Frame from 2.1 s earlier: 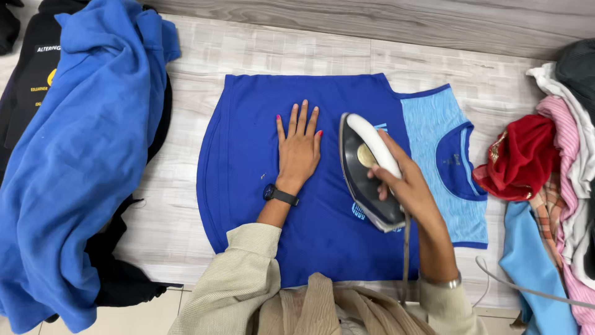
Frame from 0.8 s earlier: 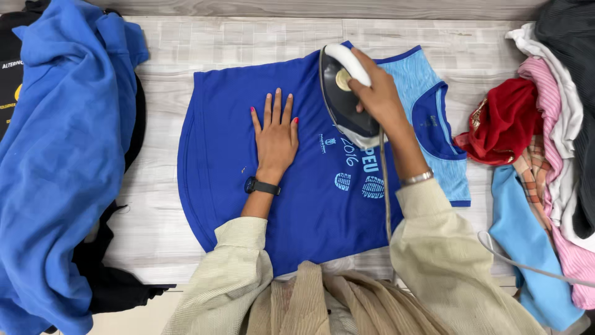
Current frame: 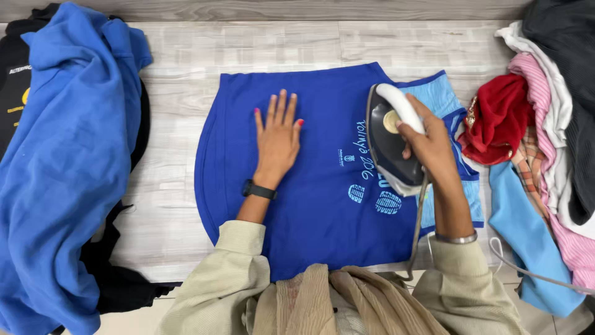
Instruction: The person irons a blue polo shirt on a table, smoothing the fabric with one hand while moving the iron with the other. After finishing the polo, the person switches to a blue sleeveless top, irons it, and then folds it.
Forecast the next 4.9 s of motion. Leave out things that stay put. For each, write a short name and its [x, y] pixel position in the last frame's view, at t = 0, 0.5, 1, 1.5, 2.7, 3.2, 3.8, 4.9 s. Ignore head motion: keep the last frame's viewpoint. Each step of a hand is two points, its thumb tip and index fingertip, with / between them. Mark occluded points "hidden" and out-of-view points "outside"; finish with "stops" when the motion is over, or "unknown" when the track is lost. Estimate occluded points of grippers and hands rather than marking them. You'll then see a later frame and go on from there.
black iron with white handle: [396, 138] [277, 121] [343, 104] [389, 108] [305, 103] [389, 110] [318, 149] [379, 145]
left hand: [299, 122]/[292, 97] [242, 105]/[229, 84] [258, 110]/[248, 89] [243, 107]/[228, 87] [244, 128]/[232, 106] stops
right hand: [397, 125]/[404, 95] [269, 110]/[266, 75] [345, 94]/[347, 61] [387, 98]/[392, 66] [302, 90]/[300, 57] [392, 98]/[398, 68] [319, 143]/[316, 106] [380, 135]/[388, 104]

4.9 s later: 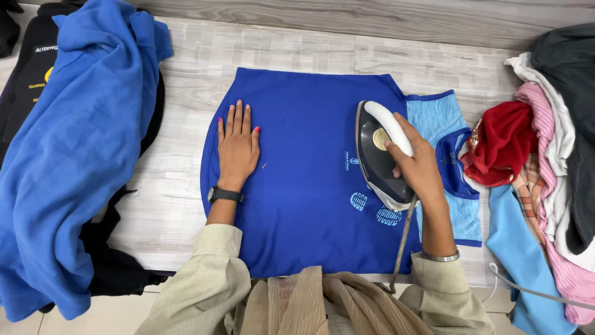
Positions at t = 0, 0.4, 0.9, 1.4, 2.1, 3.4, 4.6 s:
black iron with white handle: [384, 154] [392, 148] [383, 152] [314, 170] [415, 125] [396, 151] [381, 174]
blue sleeveless top: [335, 172] [335, 172] [335, 172] [334, 170] [349, 150] [342, 132] [342, 132]
left hand: [256, 128]/[247, 106] [258, 128]/[247, 107] [272, 106]/[275, 91] [255, 138]/[244, 114] [274, 117]/[265, 95] [260, 122]/[254, 100] [271, 140]/[266, 117]
right hand: [386, 144]/[395, 115] [393, 136]/[401, 107] [383, 143]/[387, 111] [312, 168]/[313, 131] [421, 115]/[431, 86] [401, 143]/[408, 113] [385, 169]/[392, 137]

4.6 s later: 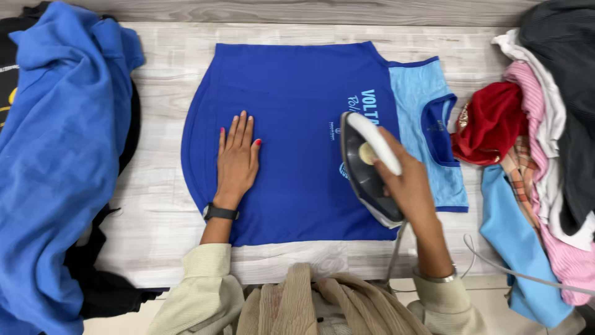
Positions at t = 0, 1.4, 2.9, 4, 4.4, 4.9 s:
black iron with white handle: [372, 167] [373, 203] [398, 101] [396, 174] [424, 143] [466, 163]
left hand: [257, 140]/[250, 117] [249, 143]/[246, 118] [322, 144]/[315, 116] [370, 140]/[358, 113] [377, 150]/[374, 124] [374, 146]/[372, 121]
right hand: [375, 162]/[380, 129] [386, 217]/[357, 183] [404, 86]/[418, 56] [401, 172]/[407, 137] [431, 136]/[442, 104] [468, 155]/[482, 124]

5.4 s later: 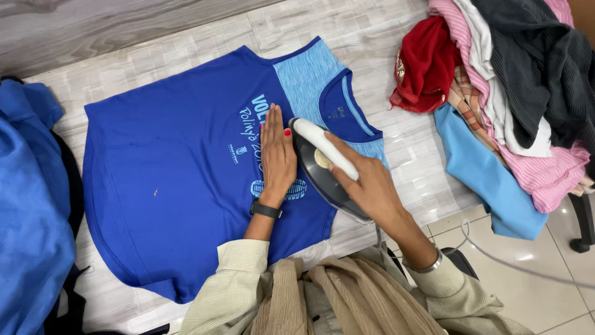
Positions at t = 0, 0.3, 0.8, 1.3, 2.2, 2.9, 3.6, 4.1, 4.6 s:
black iron with white handle: [330, 167] [365, 150] [380, 140] [288, 119] [379, 78] [370, 97] stops
blue sleeveless top: [229, 169] [229, 169] [229, 169] [229, 169] [229, 169] [203, 197] [139, 234] [242, 166] [234, 99]
left hand: [285, 131]/[276, 108] [292, 131]/[280, 108] [294, 129]/[281, 107] [287, 130]/[264, 107] [297, 139]/[279, 114] [290, 162]/[265, 134] [263, 186]/[260, 161] [304, 100]/[323, 101] outside/[17, 54]
right hand: [332, 168]/[330, 132] [370, 149]/[372, 115] [385, 141]/[391, 105] [300, 112]/[296, 77] [389, 64]/[394, 34] [326, 142]/[329, 116] [258, 194]/[246, 179] [324, 197]/[343, 156] [357, 138]/[346, 113]

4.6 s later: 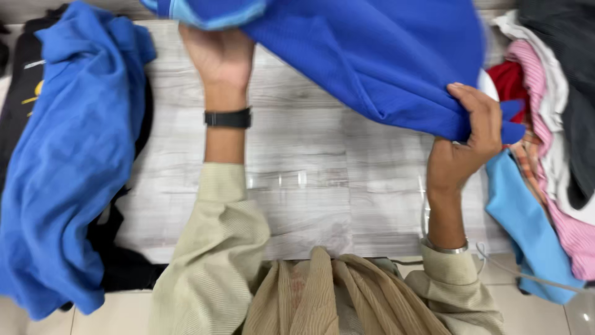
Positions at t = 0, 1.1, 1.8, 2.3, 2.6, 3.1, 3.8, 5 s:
black iron with white handle: [487, 88] [487, 88] [487, 88] [487, 88] [487, 88] [487, 88] [487, 88] [339, 123]
blue sleeveless top: [367, 51] [324, 148] [318, 139] [315, 94] [315, 76] [319, 74] [309, 87] [309, 87]
left hand: [172, 13]/outside [305, 163]/[285, 137] [239, 100]/[216, 77] [262, 83]/[245, 59] [265, 63]/[248, 40] [282, 130]/[283, 121] [268, 143]/[263, 130] [269, 107]/[256, 84]
right hand: [441, 125]/[443, 97] [399, 154]/[406, 145] [366, 123]/[387, 97] [361, 76]/[375, 51] [358, 57]/[373, 32] [374, 161]/[376, 140] [452, 118]/[466, 107] [347, 135]/[354, 110]

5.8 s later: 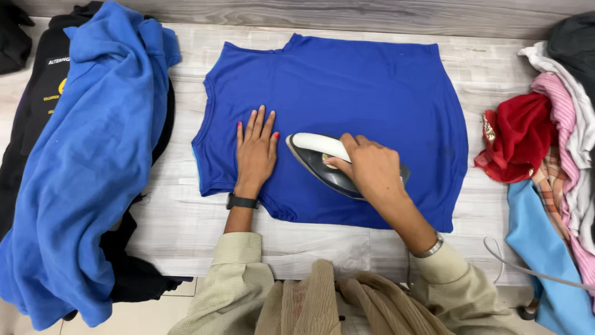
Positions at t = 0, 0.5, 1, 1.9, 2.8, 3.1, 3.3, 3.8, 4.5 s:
black iron with white handle: [342, 165] [409, 169] [330, 180] [396, 161] [386, 143] [388, 174] [402, 162] [368, 177] [394, 184]
left hand: [276, 133]/[272, 112] [275, 134]/[271, 114] [261, 131]/[262, 117] [346, 84]/[344, 72] [317, 129]/[315, 121] [322, 138]/[327, 117] [322, 139]/[327, 119] [322, 136]/[329, 117] [338, 109]/[342, 85]
right hand: [327, 159]/[348, 146] [394, 153]/[419, 152] [306, 175]/[319, 163] [385, 144]/[400, 139] [371, 126]/[384, 123] [377, 167]/[386, 159] [388, 147]/[401, 140] [351, 162]/[362, 157] [384, 165]/[395, 163]

